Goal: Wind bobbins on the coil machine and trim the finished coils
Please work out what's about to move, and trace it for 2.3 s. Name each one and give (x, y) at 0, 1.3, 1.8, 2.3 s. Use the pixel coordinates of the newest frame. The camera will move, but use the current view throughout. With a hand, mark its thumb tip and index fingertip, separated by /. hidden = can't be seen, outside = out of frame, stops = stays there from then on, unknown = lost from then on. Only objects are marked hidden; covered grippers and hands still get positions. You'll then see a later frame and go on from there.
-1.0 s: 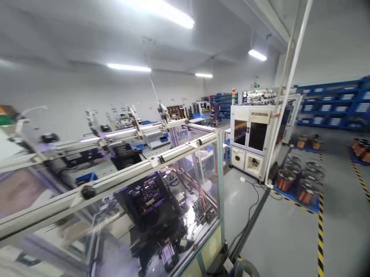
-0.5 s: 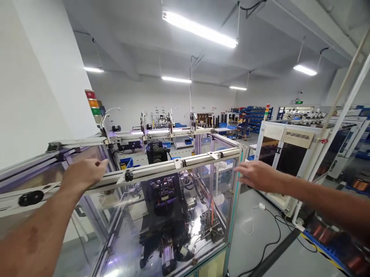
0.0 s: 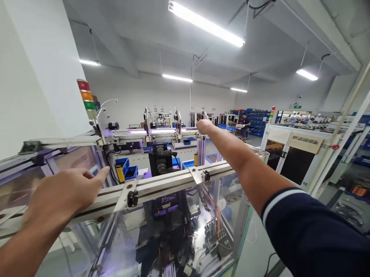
right hand: (197, 135)/(198, 131) (191, 139)/(192, 135) stops

